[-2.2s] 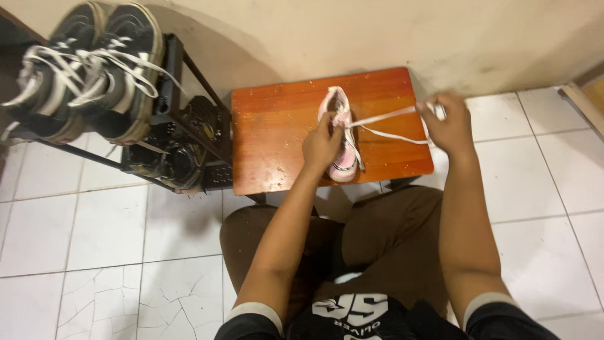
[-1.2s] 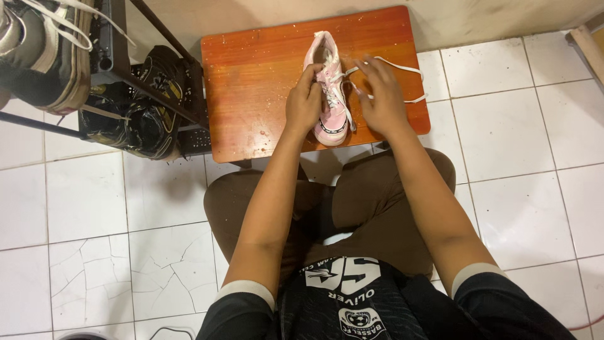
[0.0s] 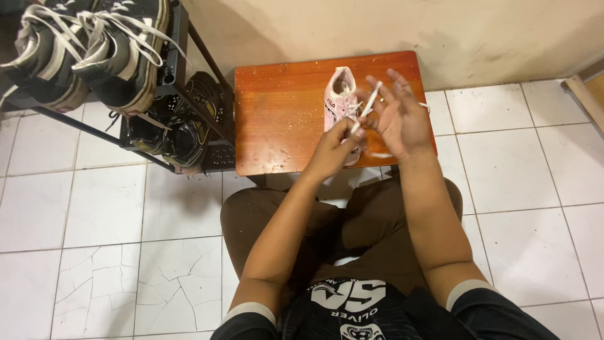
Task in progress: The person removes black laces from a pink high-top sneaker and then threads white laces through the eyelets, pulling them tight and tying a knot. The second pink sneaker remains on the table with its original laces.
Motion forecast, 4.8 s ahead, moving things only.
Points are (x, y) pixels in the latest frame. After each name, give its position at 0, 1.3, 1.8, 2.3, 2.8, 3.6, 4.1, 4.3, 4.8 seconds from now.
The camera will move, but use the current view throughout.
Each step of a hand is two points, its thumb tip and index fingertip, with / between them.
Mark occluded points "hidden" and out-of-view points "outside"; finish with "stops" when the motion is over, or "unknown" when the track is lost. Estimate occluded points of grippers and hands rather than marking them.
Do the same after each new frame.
pink high-top sneaker: (340, 111) (340, 111) (340, 111) (344, 125) (343, 126) (342, 124) stops
white shoelace: (361, 117) (356, 113) (354, 114) (351, 116) (350, 108) (348, 110) (343, 108) (337, 112) (338, 110)
left hand: (358, 130)/(362, 132) (331, 126)/(339, 117) (341, 125)/(343, 117) (341, 119)/(348, 113) (336, 119)/(340, 98) (342, 122)/(338, 102) (336, 116)/(336, 103) (336, 112)/(335, 101) (331, 105)/(334, 101)
right hand: (402, 84)/(389, 73) (364, 119)/(368, 121) (348, 120)/(343, 124) (350, 125)/(347, 128) (342, 104)/(344, 99) (344, 106)/(346, 101) (345, 108)/(344, 104) (342, 111)/(342, 107) (345, 110)/(340, 105)

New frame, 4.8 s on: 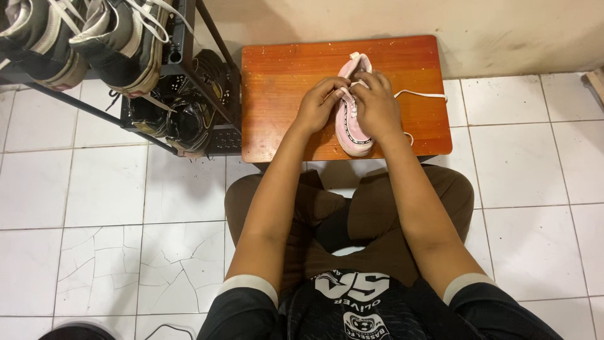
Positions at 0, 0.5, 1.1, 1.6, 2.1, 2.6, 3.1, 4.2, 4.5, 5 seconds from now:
white shoelace: (350, 95) (354, 92) (354, 90) (353, 91) (356, 91) (351, 94) (348, 112) (350, 103) (351, 103) (339, 102)
left hand: (343, 90)/(347, 85) (345, 88)/(350, 83) (346, 87)/(349, 81) (344, 88)/(348, 81) (355, 102)/(346, 79) (332, 87)/(332, 80) (350, 120)/(339, 106) (344, 105)/(340, 101) (348, 109)/(342, 105) (314, 99)/(308, 88)

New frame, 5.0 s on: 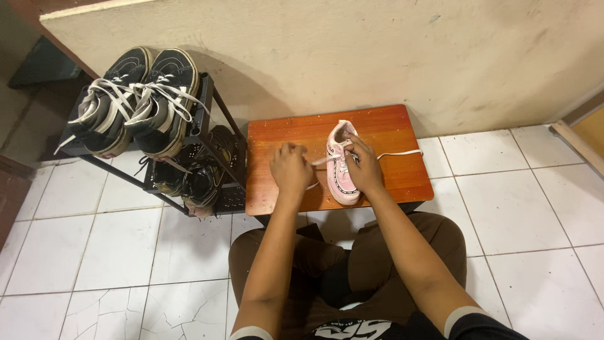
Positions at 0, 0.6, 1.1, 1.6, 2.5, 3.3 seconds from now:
white shoelace: (330, 159) (338, 156) (345, 154) (342, 162) (348, 158) (348, 159)
left hand: (309, 158)/(304, 149) (328, 165)/(334, 150) (341, 163)/(336, 153) (336, 152)/(337, 154) (336, 155)/(329, 165) (334, 153)/(327, 165)
right hand: (346, 154)/(346, 151) (346, 154)/(347, 151) (350, 153)/(365, 130) (346, 154)/(360, 167) (354, 155)/(362, 164) (358, 155)/(370, 165)

